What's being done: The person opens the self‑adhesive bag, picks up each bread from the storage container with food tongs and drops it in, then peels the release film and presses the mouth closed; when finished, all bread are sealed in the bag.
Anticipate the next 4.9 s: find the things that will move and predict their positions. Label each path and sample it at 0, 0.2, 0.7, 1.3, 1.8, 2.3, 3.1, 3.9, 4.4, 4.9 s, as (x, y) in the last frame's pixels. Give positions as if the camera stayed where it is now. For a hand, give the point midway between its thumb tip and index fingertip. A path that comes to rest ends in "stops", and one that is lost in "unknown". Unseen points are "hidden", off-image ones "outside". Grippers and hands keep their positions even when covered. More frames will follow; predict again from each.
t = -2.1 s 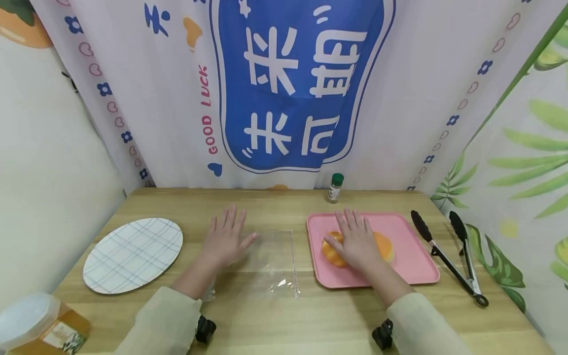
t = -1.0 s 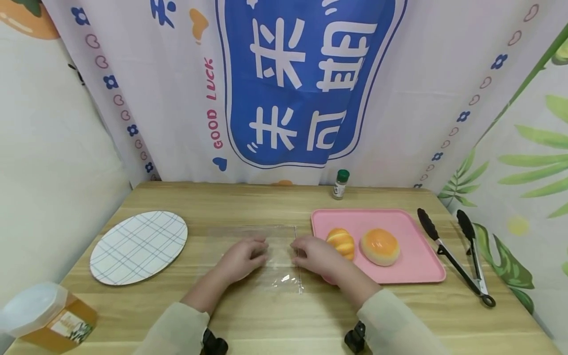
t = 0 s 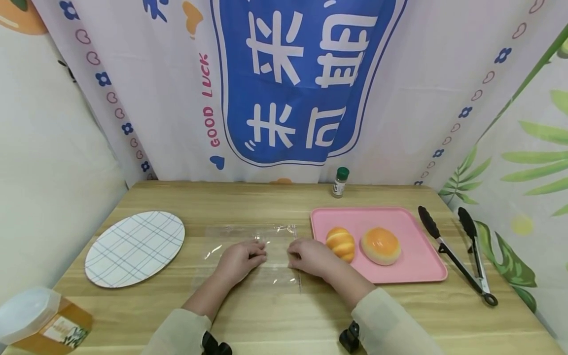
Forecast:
black and steel food tongs: (460, 254) (460, 254) (460, 254) (460, 254) (460, 254) (460, 254) (458, 251) (454, 251) (432, 268) (426, 269)
left hand: (259, 256) (258, 254) (255, 243) stops
right hand: (280, 259) (280, 259) (278, 259) (272, 260) (286, 249) (377, 232) (455, 247) (446, 253) (431, 267) (421, 273)

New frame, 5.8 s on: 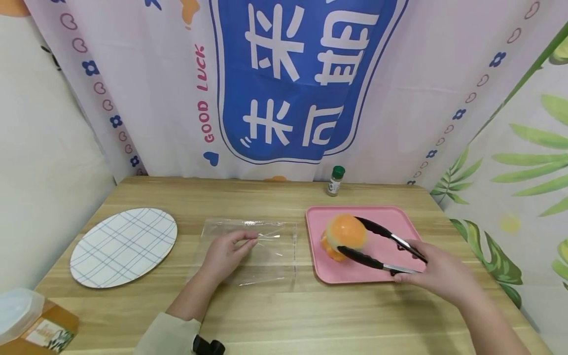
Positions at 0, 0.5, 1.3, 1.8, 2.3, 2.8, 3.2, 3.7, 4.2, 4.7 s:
round bun: (346, 235) (303, 249) (267, 254) (258, 250) (255, 251) hidden hidden hidden (230, 249) (231, 248)
black and steel food tongs: (397, 255) (351, 252) (312, 251) (299, 252) (292, 252) (288, 253) (285, 252) stops
right hand: (390, 258) (347, 253) (308, 253) (295, 253) (289, 253) (284, 253) (281, 252) (279, 252) stops

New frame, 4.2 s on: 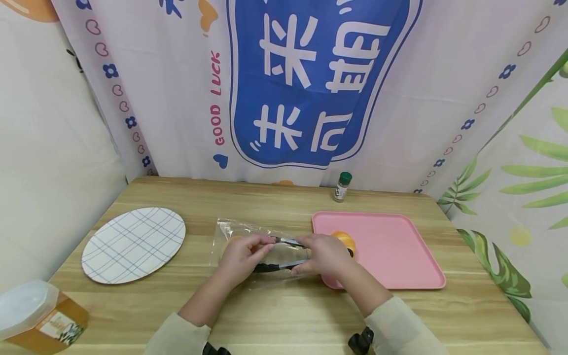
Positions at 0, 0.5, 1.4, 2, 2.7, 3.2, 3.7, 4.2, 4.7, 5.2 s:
striped croissant: (343, 244) (343, 244) (343, 244) (343, 244) (338, 251) (317, 264) (301, 263) (287, 261) (280, 260) (280, 263)
black and steel food tongs: (289, 254) (289, 256) (340, 260) (393, 254) (394, 259) (372, 264) (351, 260) (335, 268) (326, 268) (332, 268)
right hand: (284, 254) (283, 255) (337, 262) (390, 255) (389, 262) (368, 264) (348, 260) (332, 269) (324, 270) (329, 268)

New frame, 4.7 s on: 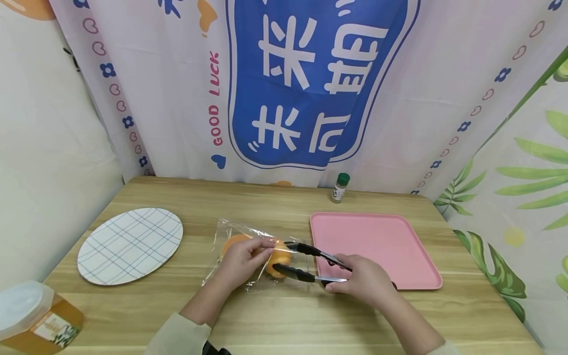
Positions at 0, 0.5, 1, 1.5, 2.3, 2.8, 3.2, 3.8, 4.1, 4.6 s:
black and steel food tongs: (324, 268) (331, 268) (378, 262) (439, 252) (457, 260) (457, 262) (460, 267) stops
right hand: (322, 270) (327, 269) (372, 264) (430, 254) (452, 260) (450, 250) (368, 241) (305, 272) (291, 281) (283, 274)

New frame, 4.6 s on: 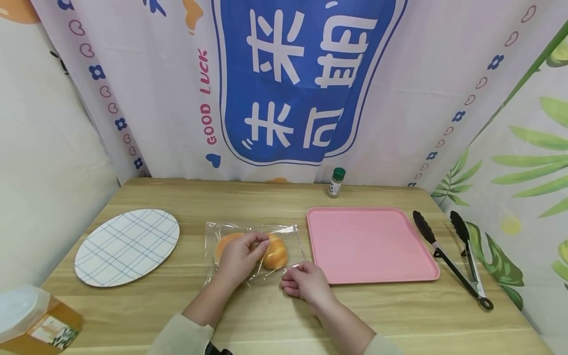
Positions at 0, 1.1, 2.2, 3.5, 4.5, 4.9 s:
clear self-adhesive plastic bag: (255, 254) (257, 270) (270, 245) (279, 237) (282, 244) (280, 244)
round bun: (232, 248) (238, 271) (258, 265) (276, 256) (279, 261) (276, 262)
striped croissant: (274, 252) (269, 253) (277, 233) (287, 235) (288, 240) (288, 241)
left hand: (261, 240) (259, 227) (242, 209) (244, 217) stops
right hand: (279, 270) (285, 262) (302, 231) (313, 218) (320, 215) (324, 214)

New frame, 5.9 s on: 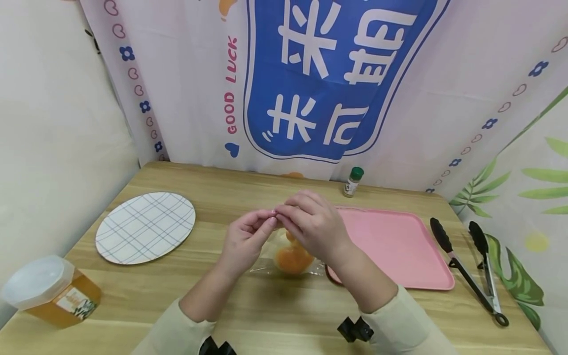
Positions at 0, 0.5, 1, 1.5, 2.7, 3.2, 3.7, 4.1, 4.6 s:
striped croissant: (292, 237) (294, 236) (302, 238) (310, 238) stops
thin clear release film strip: hidden hidden (296, 207) (310, 209) (380, 204) (403, 207) (412, 213) (461, 231) (442, 273)
right hand: (270, 214) (274, 212) (291, 203) (319, 205) (403, 202) (436, 204) (456, 210) (481, 224) (440, 261)

